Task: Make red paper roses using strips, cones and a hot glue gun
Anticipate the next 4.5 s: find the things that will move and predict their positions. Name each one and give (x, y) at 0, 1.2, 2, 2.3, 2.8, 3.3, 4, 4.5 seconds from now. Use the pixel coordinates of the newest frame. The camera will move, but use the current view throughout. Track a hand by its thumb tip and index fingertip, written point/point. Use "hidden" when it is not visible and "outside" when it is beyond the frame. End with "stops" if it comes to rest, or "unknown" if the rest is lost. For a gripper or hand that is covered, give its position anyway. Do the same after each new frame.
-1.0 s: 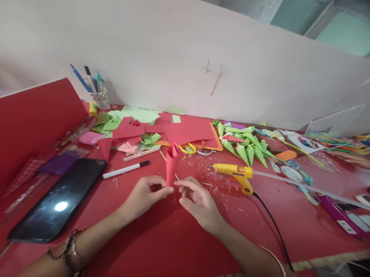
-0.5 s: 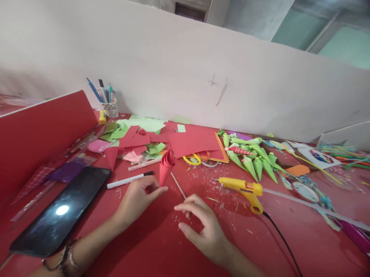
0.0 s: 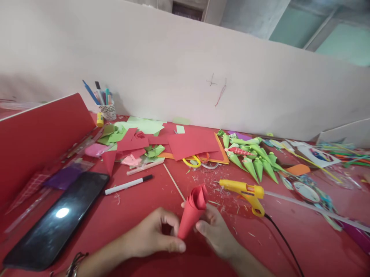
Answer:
red rolled paper cone: (193, 210) (197, 201) (190, 215) (192, 220) (195, 220) (190, 220) (158, 209) (158, 206)
left hand: (189, 249)/(171, 247) (185, 222)/(179, 243) (187, 236)/(179, 243) (193, 244)/(187, 259) (191, 245)/(189, 264) (191, 241)/(198, 232) (172, 206)/(174, 198) (174, 212)/(172, 195)
right hand: (195, 225)/(185, 212) (191, 206)/(196, 210) (185, 222)/(182, 216) (187, 236)/(180, 218) (194, 235)/(186, 221) (186, 234)/(180, 218) (184, 226)/(178, 198) (184, 222)/(178, 212)

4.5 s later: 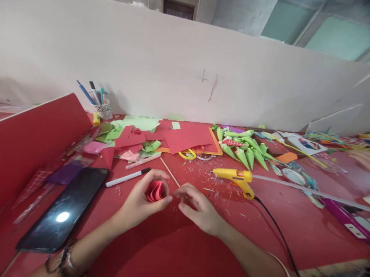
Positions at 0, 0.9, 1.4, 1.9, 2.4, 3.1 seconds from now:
red rolled paper cone: (156, 192) (144, 192) (71, 159) (46, 165) (47, 163) (48, 160)
red checkered paper cone: (36, 182) (36, 182) hidden hidden hidden (61, 152)
left hand: (170, 196)/(167, 181) (161, 194)/(163, 186) (86, 153)/(68, 141) (58, 162)/(37, 152) unknown
right hand: (180, 206)/(175, 198) (178, 212)/(172, 215) (190, 222)/(184, 225) (207, 213)/(199, 212) stops

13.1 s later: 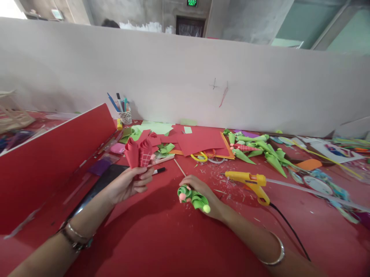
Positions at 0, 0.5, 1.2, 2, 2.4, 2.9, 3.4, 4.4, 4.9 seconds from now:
red rolled paper cone: (132, 155) (129, 153) (128, 152) (97, 156) (96, 156) stops
red checkered paper cone: (145, 154) (142, 154) (112, 153) (88, 153) hidden hidden hidden hidden hidden
green paper cone with pink bead: (185, 193) (183, 194) (182, 196) (181, 197) (189, 176) (191, 177) (193, 150) (202, 142) (206, 139)
green paper cone with yellow bead: (200, 202) (199, 201) (198, 203) (196, 204) (202, 181) (204, 184) (212, 149) (230, 133) (224, 139)
left hand: (150, 170)/(144, 177) (139, 168)/(140, 170) (139, 163)/(137, 168) (91, 161)/(88, 148) (120, 165)/(125, 150) (195, 191)/(195, 165) (205, 159)/(199, 149) (225, 133)/(224, 131) (193, 147)/(193, 142)
right hand: (189, 201)/(182, 192) (189, 201)/(183, 195) (188, 203)/(182, 197) (186, 203)/(181, 196) (184, 188)/(184, 186) (182, 190)/(183, 185) (185, 185)/(184, 180) (186, 187)/(182, 188) (186, 188)/(180, 191)

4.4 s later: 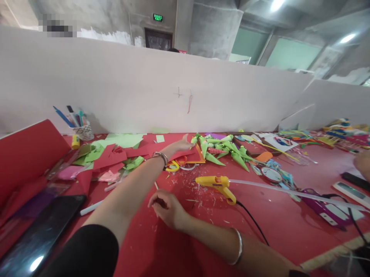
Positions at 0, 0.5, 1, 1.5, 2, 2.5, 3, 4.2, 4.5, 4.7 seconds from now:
large red paper sheet: (179, 152) (179, 152) (169, 151) (118, 162) (141, 235) (155, 204) (153, 219) (145, 231) (149, 227) (149, 228)
left hand: (193, 139)/(193, 138) (165, 158)/(165, 152) (168, 144)/(168, 138) (130, 129)/(131, 129) (123, 205)/(130, 203) (126, 194)/(138, 184) (137, 207)/(143, 205) (147, 212)/(153, 218) (150, 215)/(157, 214) (150, 217)/(158, 214)
right hand: (156, 206)/(150, 208) (155, 207)/(148, 213) (156, 208)/(148, 212) (159, 208)/(151, 204) (184, 253)/(172, 230) (186, 206)/(185, 195) (173, 235)/(173, 218) (160, 227)/(159, 212) (161, 226)/(160, 214) (159, 230)/(159, 215)

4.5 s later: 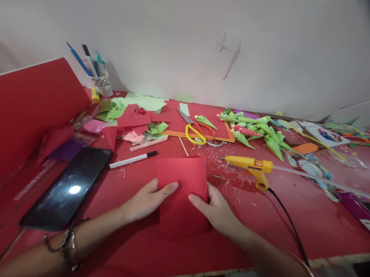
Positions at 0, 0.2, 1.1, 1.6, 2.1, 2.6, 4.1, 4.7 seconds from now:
large red paper sheet: (183, 195) (183, 196) (185, 205) (185, 206) (184, 206) (185, 220) (183, 222) (184, 204)
left hand: (179, 182)/(183, 182) (180, 184)/(185, 183) (181, 185)/(181, 196) (181, 190)/(182, 190) (181, 192)/(184, 188) (181, 196)/(183, 202) (183, 193)/(184, 198) (180, 194)/(187, 188)
right hand: (190, 195)/(186, 183) (188, 197)/(185, 184) (197, 185)/(187, 184) (196, 187)/(188, 181) (195, 190)/(188, 183) (210, 179)/(201, 167) (198, 189)/(191, 204) (206, 189)/(207, 209)

